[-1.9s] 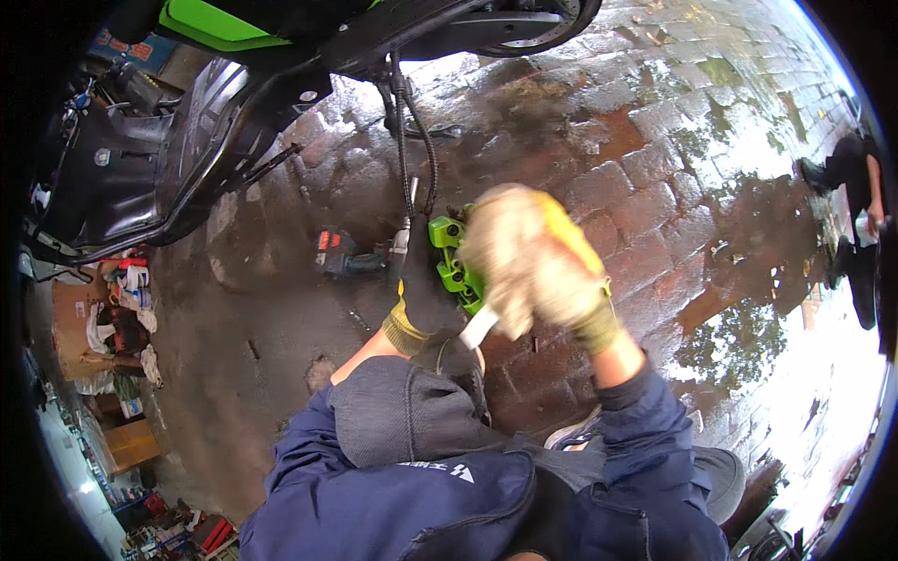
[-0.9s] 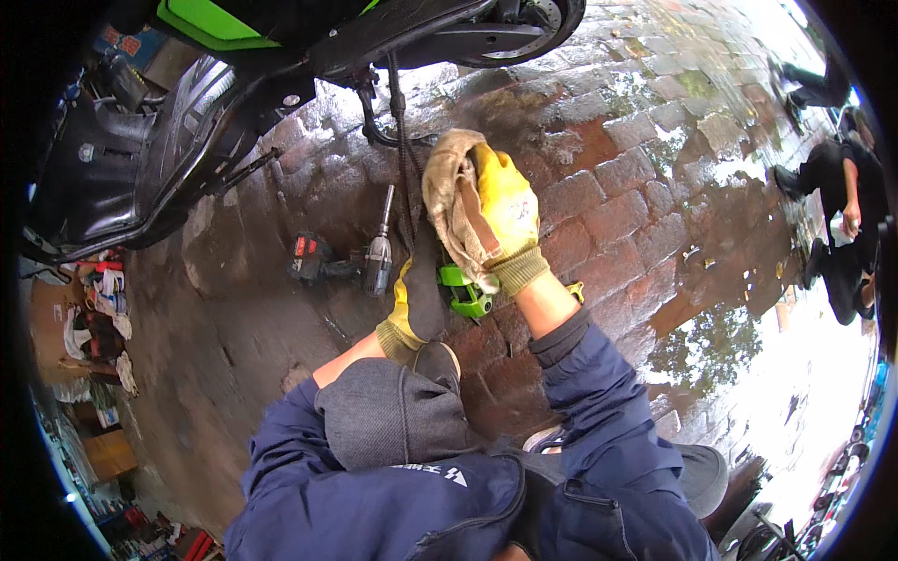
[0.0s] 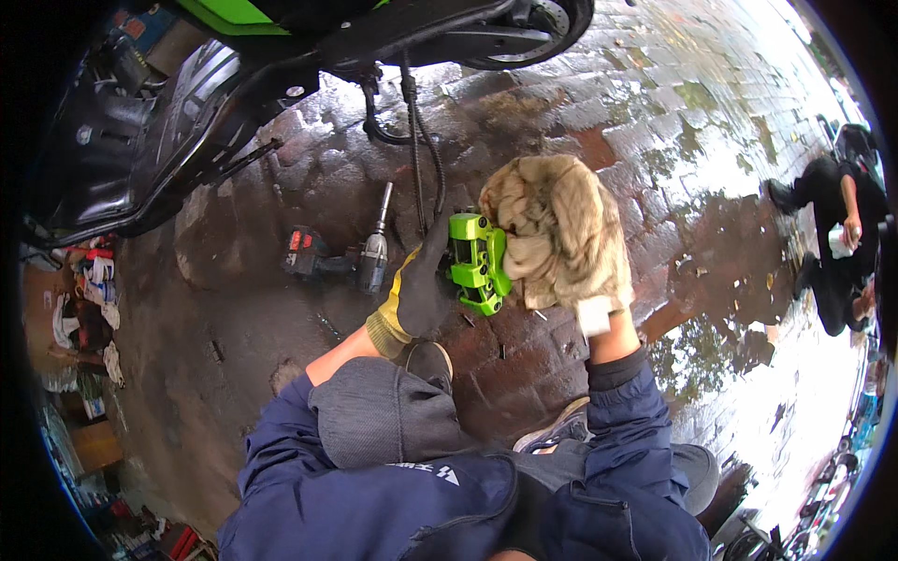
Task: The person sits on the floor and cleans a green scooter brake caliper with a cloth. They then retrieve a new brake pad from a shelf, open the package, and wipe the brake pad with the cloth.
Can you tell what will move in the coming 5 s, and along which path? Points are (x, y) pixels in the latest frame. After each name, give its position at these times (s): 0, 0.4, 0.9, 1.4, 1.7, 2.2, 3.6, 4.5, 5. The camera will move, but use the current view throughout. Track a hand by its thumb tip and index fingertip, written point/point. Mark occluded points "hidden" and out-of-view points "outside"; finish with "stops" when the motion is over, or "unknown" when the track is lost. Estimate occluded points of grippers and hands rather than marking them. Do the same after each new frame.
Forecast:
dirty beige cloth: (558, 229) (521, 248) (628, 242) (670, 224) (666, 220) (444, 211) hidden hidden hidden
green brake caliper: (477, 262) (488, 249) (455, 253) (431, 222) (449, 211) (449, 211) (449, 211) hidden hidden
left hand: (443, 226)/(488, 228) (466, 249)/(469, 208) (444, 233)/(448, 225) (428, 218)/(431, 208) (423, 226)/(408, 208) (502, 187)/(545, 162) unknown
right hand: (552, 206)/(524, 194) (534, 224)/(546, 197) (665, 196)/(642, 174) (727, 216)/(705, 181) (720, 203)/(699, 170) (437, 232)/(450, 185) unknown

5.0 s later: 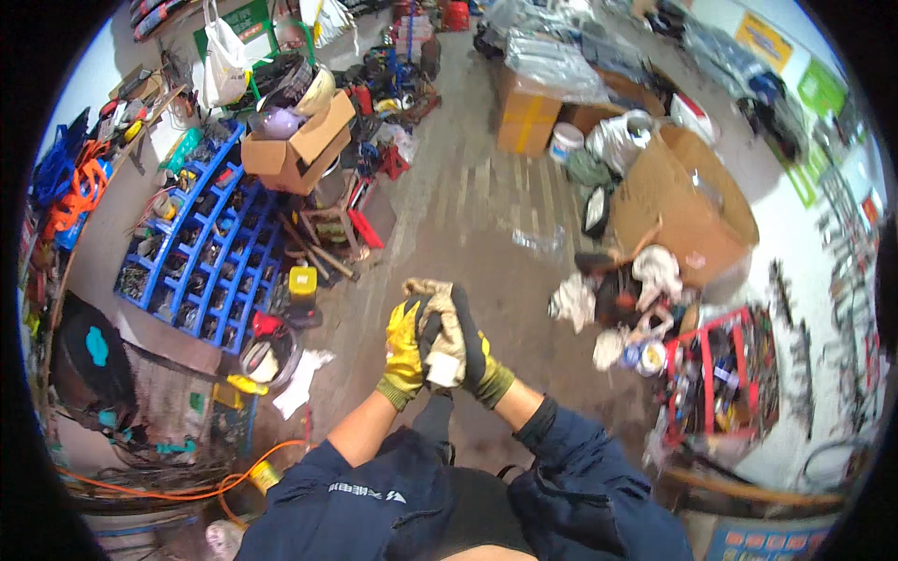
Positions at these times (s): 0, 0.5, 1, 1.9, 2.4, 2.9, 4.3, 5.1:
dirty beige cloth: (441, 325) (489, 145) (475, 61) (469, 18) (467, 7) (468, 1) outside outside
left hand: (436, 327)/(429, 303) (475, 134)/(484, 132) (466, 54)/(471, 52) (467, 20)/(466, 18) (467, 3)/(469, 4) (466, 0)/outside outside outside
right hand: (445, 306)/(423, 296) (519, 138)/(510, 129) (480, 62)/(465, 64) (469, 15)/(472, 11) (467, 11)/(470, 8) (462, 6)/(460, 5) outside outside

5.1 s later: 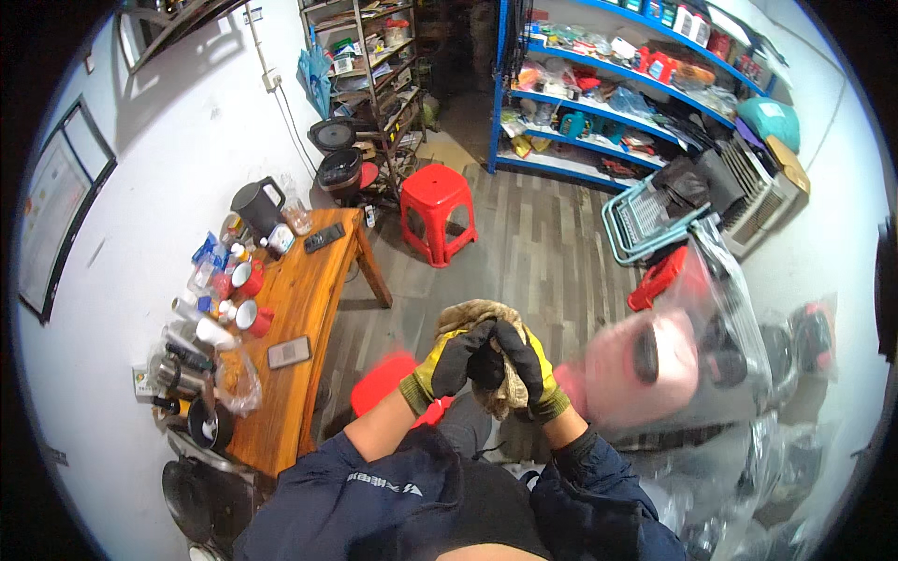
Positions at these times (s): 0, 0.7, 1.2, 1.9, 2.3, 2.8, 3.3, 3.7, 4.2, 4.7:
dirty beige cloth: (487, 337) (488, 117) (445, 95) (425, 72) (433, 61) (442, 53) (442, 71) (480, 95) (541, 147) (539, 256)
red and white brake pad package: hidden hidden (476, 13) (467, 35) (460, 30) (461, 26) (452, 23) (468, 49) (518, 93) (542, 175)
left hand: (487, 336)/(503, 329) (479, 118)/(489, 119) (442, 93)/(438, 92) (423, 71)/(423, 70) (429, 58)/(428, 59) (432, 49)/(437, 53) (444, 72)/(428, 70) (471, 89)/(457, 94) (534, 146)/(519, 152) (536, 279)/(518, 292)
right hand: (505, 330)/(488, 320) (512, 115)/(500, 115) (484, 56)/(473, 62) (470, 45)/(467, 45) (468, 52)/(465, 51) (474, 53)/(470, 51) (450, 55)/(443, 57) (448, 75)/(439, 84) (471, 130)/(468, 148) (462, 278)/(455, 292)

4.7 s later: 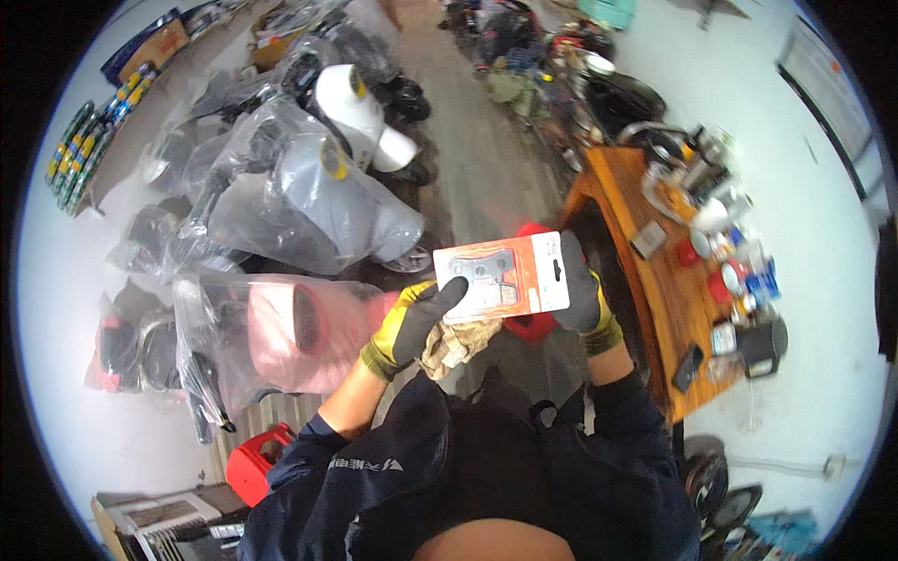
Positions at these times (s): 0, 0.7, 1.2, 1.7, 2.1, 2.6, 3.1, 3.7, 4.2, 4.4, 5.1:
dirty beige cloth: (457, 341) (446, 109) (461, 45) (453, 12) outside outside outside outside outside outside outside
red and white brake pad package: (501, 278) (442, 21) outside outside outside outside outside outside outside outside outside
left hand: (460, 284)/(477, 283) (434, 83)/(442, 85) (445, 33)/(448, 37) (438, 7)/(441, 9) outside outside outside outside outside outside outside
right hand: (546, 280)/(548, 240) (477, 52)/(472, 55) (464, 7)/(456, 12) outside outside outside outside outside outside outside outside

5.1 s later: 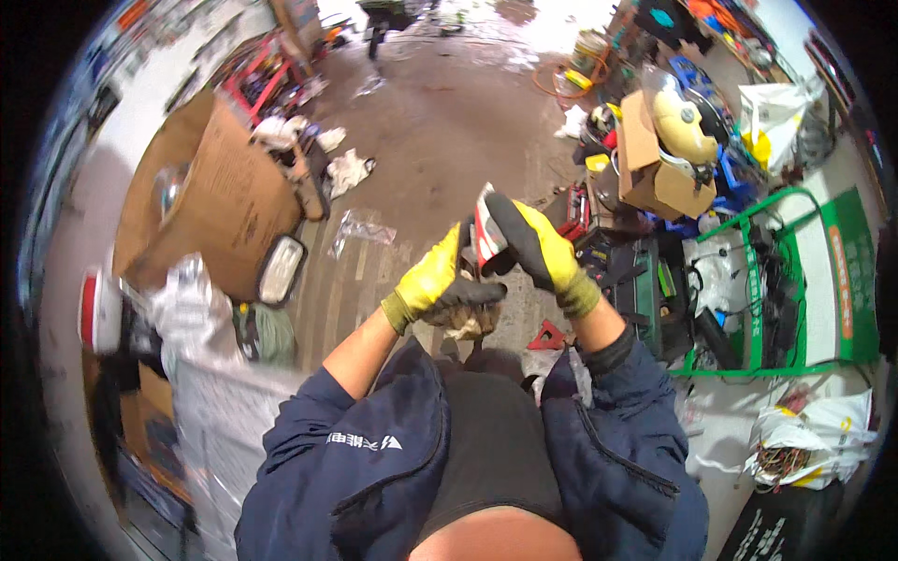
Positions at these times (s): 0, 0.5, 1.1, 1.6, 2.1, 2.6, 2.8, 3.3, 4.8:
dirty beige cloth: (467, 311) (469, 74) (476, 8) outside outside outside outside outside (470, 10)
red and white brake pad package: (487, 229) (444, 43) outside outside outside outside outside outside (463, 8)
left hand: (498, 284)/(486, 219) (454, 49)/(455, 39) outside outside outside outside outside outside (464, 6)/(463, 8)
right hand: (505, 203)/(482, 213) (501, 27)/(482, 38) (476, 6)/(478, 3) outside outside outside outside outside (509, 12)/(512, 14)

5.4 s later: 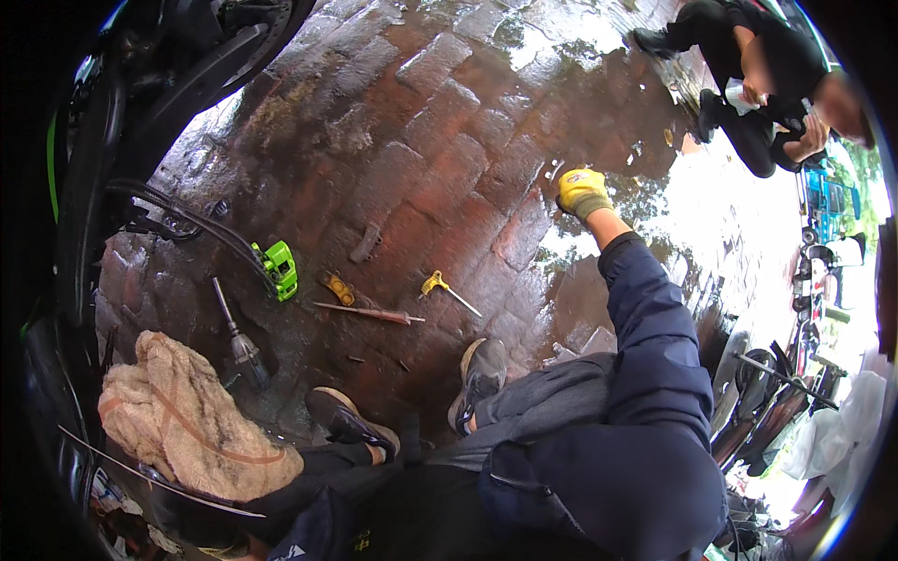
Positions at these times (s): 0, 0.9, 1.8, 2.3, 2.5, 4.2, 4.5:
dirty beige cloth: (185, 418) (185, 445) (182, 454) (184, 464) (186, 470) hidden hidden
red and white brake pad package: (157, 481) (168, 513) (165, 520) (172, 529) (176, 537) hidden (62, 376)
left hand: (187, 475)/(152, 459) (199, 473)/(165, 460) (202, 473)/(168, 463) (203, 478)/(168, 469) (205, 490)/(170, 483) unknown
right hand: (567, 193)/(567, 189) (596, 152)/(594, 149) (579, 157)/(567, 150) (552, 169)/(553, 156) (542, 141)/(527, 136) (383, 277)/(386, 267) (394, 301)/(401, 283)

